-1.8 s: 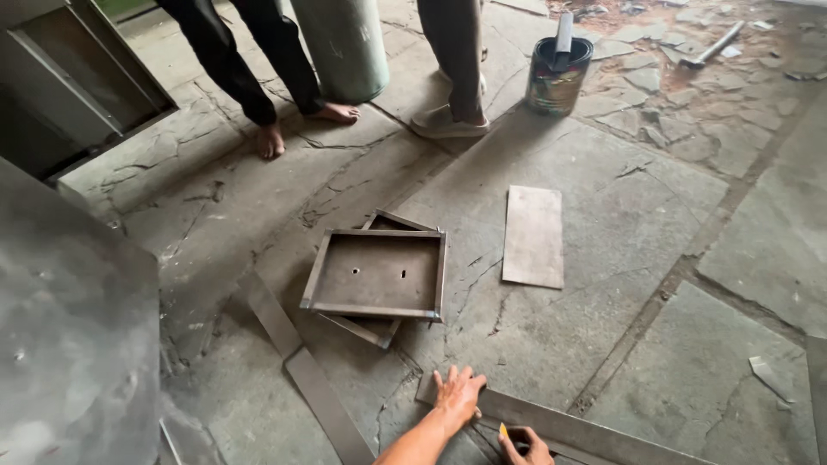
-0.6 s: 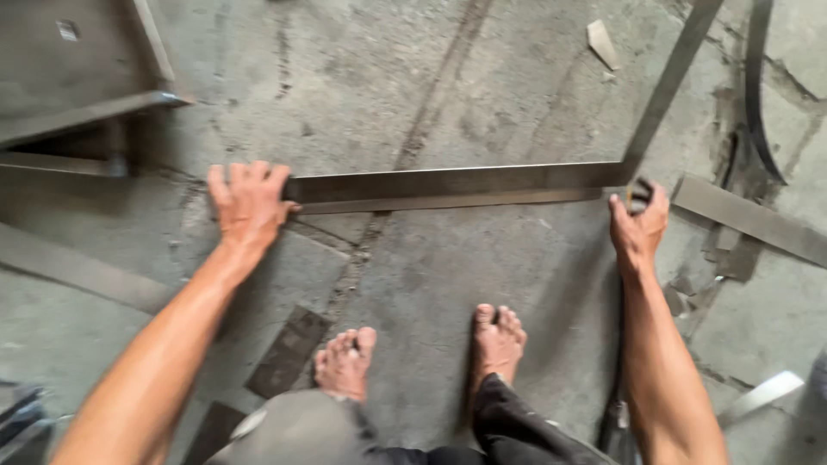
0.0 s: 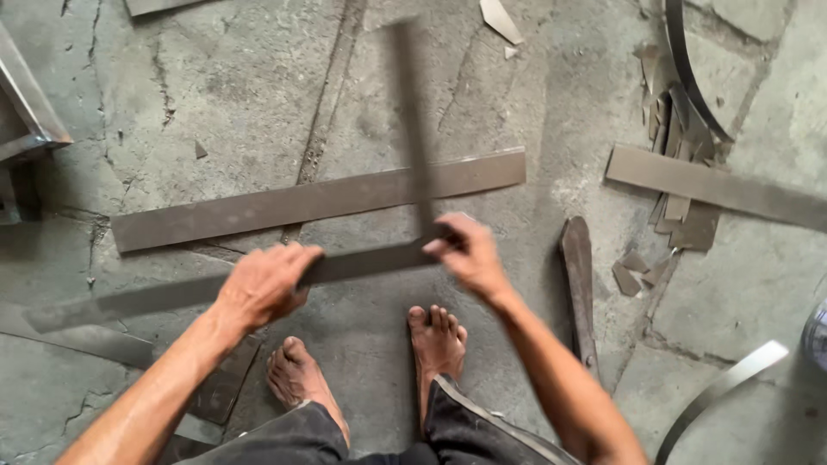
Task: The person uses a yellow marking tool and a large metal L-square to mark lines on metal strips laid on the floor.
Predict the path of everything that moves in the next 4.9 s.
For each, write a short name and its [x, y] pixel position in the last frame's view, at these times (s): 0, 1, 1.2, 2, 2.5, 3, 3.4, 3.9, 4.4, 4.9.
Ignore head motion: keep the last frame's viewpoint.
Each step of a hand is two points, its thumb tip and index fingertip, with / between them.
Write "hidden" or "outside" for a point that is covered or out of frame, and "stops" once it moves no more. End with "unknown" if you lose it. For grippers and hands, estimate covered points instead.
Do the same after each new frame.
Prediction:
large metal L-square: [329, 267] [375, 285] [380, 279] [347, 288] [349, 290] [351, 292] [350, 292] [352, 284] [350, 277] [341, 289]
yellow marking tool: hidden [479, 269] [478, 261] [463, 271] [463, 272] [464, 273] [465, 274] [487, 171] [506, 161] [494, 247]
left hand: [292, 293]/[307, 248] [353, 307]/[367, 266] [371, 302]/[376, 260] [425, 283]/[429, 256] [430, 293]/[430, 258] [433, 294]/[431, 259] [430, 288]/[431, 259] [430, 281]/[429, 255] [429, 277]/[427, 252] [439, 247]/[430, 175]
right hand: [443, 238]/[446, 226] [474, 268]/[468, 254] [463, 265]/[462, 249] [460, 274]/[460, 254] [462, 277]/[460, 256] [462, 277]/[461, 257] [463, 278]/[461, 257] [485, 176]/[475, 164] [502, 168]/[492, 151] [495, 262]/[497, 243]

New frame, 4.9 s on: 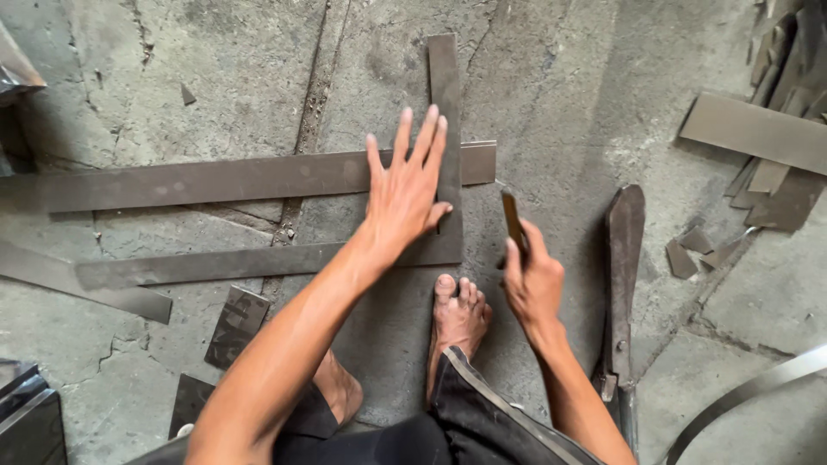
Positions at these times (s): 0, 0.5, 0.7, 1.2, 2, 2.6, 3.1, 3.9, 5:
large metal L-square: [326, 258] [317, 256] [314, 261] [341, 269] [336, 268] [331, 261] [328, 260] [299, 263] [295, 249]
long flat metal strip: [277, 177] [277, 177] [277, 177] [277, 177] [277, 177] [277, 177] [277, 177] [277, 177] [250, 169]
yellow marking tool: [513, 220] [500, 205] [472, 202] [522, 260] [487, 250] [470, 244] [467, 245] [427, 251] [457, 123]
left hand: [446, 214]/[440, 126] [449, 210]/[445, 110] [450, 211]/[446, 113] [450, 260]/[473, 213] [441, 270]/[441, 228] [434, 271]/[430, 235] [432, 270]/[425, 235] [401, 270]/[392, 236] [395, 264]/[393, 229]
right hand: [511, 238]/[518, 214] [491, 222]/[493, 195] [476, 220]/[478, 186] [526, 271]/[525, 250] [480, 255]/[482, 236] [464, 256]/[467, 234] [460, 257]/[463, 234] [430, 263]/[429, 237] [463, 140]/[458, 124]

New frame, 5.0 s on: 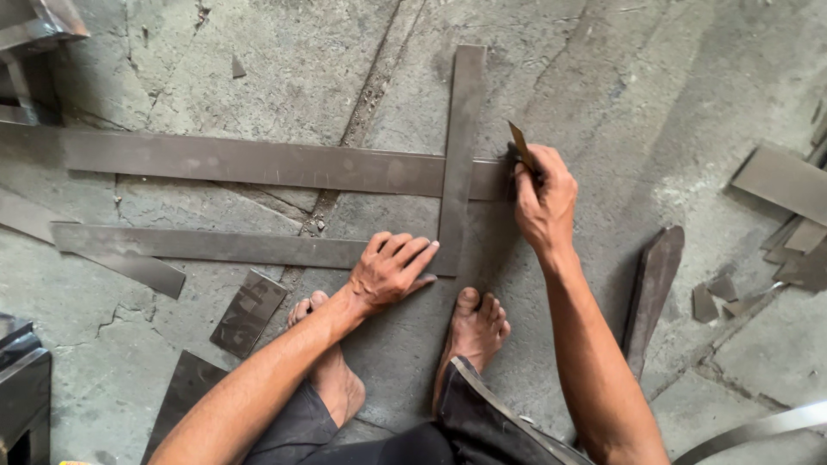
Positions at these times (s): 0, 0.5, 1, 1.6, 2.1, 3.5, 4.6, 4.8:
large metal L-square: [329, 253] [323, 250] [320, 257] [329, 262] [313, 259] [313, 253] [300, 264] [308, 262]
long flat metal strip: [295, 165] [298, 163] [314, 174] stops
yellow marking tool: [521, 146] [543, 167] [477, 253] [475, 249] [451, 257] [477, 123] [462, 241] [481, 231]
left hand: [430, 279]/[434, 244] [439, 264]/[440, 219] [453, 226]/[458, 132] [434, 291]/[436, 227] [418, 282]/[416, 227] [414, 284]/[422, 228] [435, 241]/[440, 148] [433, 251]/[434, 178]
right hand: [524, 165]/[521, 147] [532, 190]/[531, 164] [489, 258]/[483, 222] [475, 269]/[477, 249] [454, 273]/[452, 252] [477, 147]/[472, 132] [471, 242]/[467, 213] [481, 257]/[480, 237]

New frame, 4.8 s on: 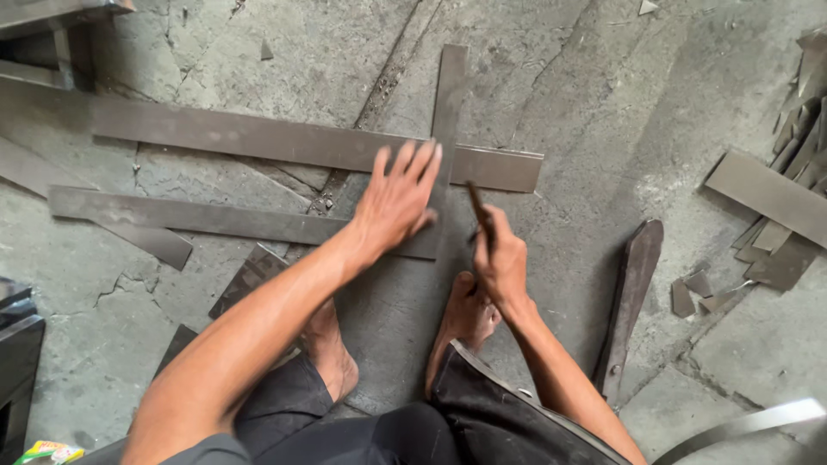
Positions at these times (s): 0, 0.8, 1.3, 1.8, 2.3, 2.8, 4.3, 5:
large metal L-square: [310, 230] [311, 230] [311, 232] [295, 230] [300, 234] [292, 228] [280, 231] [287, 225]
yellow marking tool: [478, 209] [451, 226] [453, 227] [450, 172] [445, 236] [424, 235] [457, 174] [490, 150]
left hand: [432, 227]/[438, 152] [415, 260]/[417, 203] [416, 260]/[420, 206] [416, 224]/[431, 140] [417, 228]/[423, 158] [396, 257]/[398, 203] [404, 215]/[408, 128] [382, 255]/[387, 217]
right hand: [477, 235]/[477, 215] [452, 245]/[448, 227] [452, 247]/[449, 228] [461, 194]/[458, 166] [457, 256]/[453, 232] [431, 254]/[430, 234] [452, 209]/[450, 189] [493, 183]/[506, 136]

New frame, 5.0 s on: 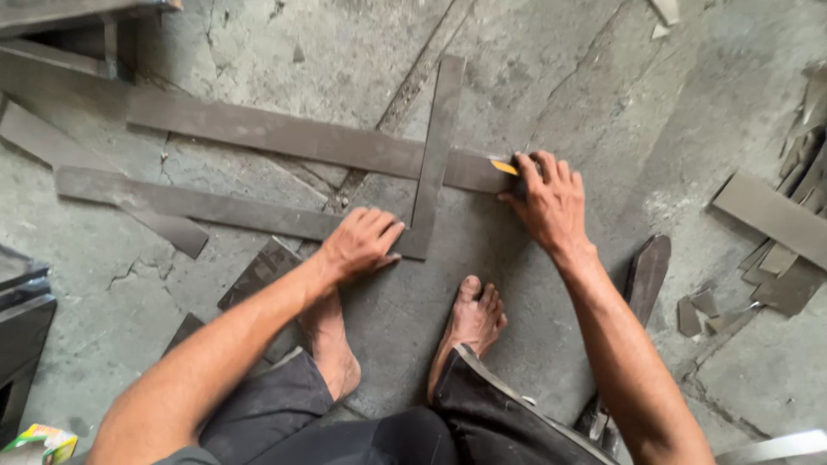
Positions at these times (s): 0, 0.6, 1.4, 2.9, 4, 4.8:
large metal L-square: [305, 225] [333, 226] [370, 232] [352, 230] [356, 230] [330, 232]
long flat metal strip: [346, 146] [446, 153] stops
yellow marking tool: [505, 167] [578, 219] [494, 251] [501, 228] [485, 228] [492, 201]
left hand: [394, 261]/[402, 224] [432, 258]/[437, 215] [455, 261]/[466, 226] [488, 202]/[497, 116] [456, 257]/[464, 203] [469, 214]/[482, 120]
right hand: [506, 198]/[521, 154] [570, 216]/[579, 193] [488, 250]/[496, 239] [504, 245]/[508, 214] [495, 250]/[494, 234] [501, 218]/[502, 198]

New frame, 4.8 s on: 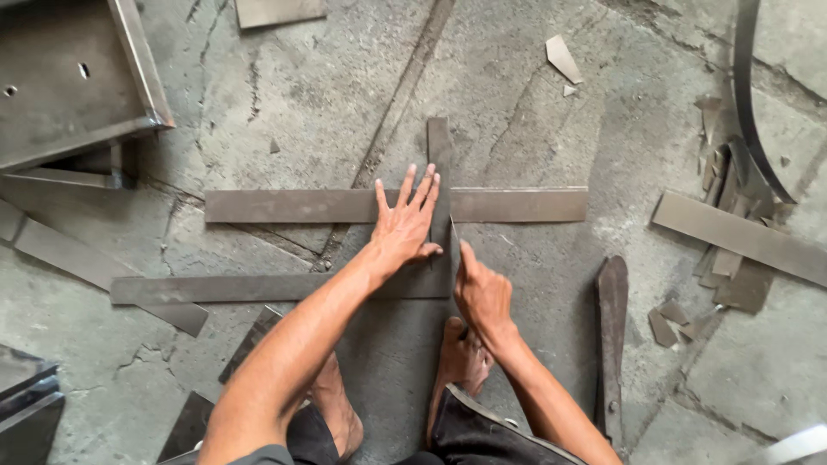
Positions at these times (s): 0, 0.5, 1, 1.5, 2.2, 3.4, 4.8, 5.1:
large metal L-square: [317, 287] [328, 288] [336, 286] [334, 285] [317, 287] [314, 297] [304, 285] [292, 287]
yellow marking tool: [456, 242] [464, 266] [451, 275] [445, 277] [465, 236] [449, 212] [427, 271] [445, 195]
left hand: [439, 256]/[434, 176] [439, 267]/[434, 195] [427, 300]/[425, 250] [423, 301]/[422, 251] [431, 258]/[430, 189] [431, 258]/[429, 183] [403, 300]/[397, 247] [402, 262]/[394, 195]
right hand: [466, 255]/[464, 237] [474, 290]/[473, 275] [462, 294]/[460, 279] [459, 295]/[454, 278] [472, 261]/[473, 243] [457, 242]/[455, 215] [434, 288]/[429, 271] [455, 223]/[452, 203]

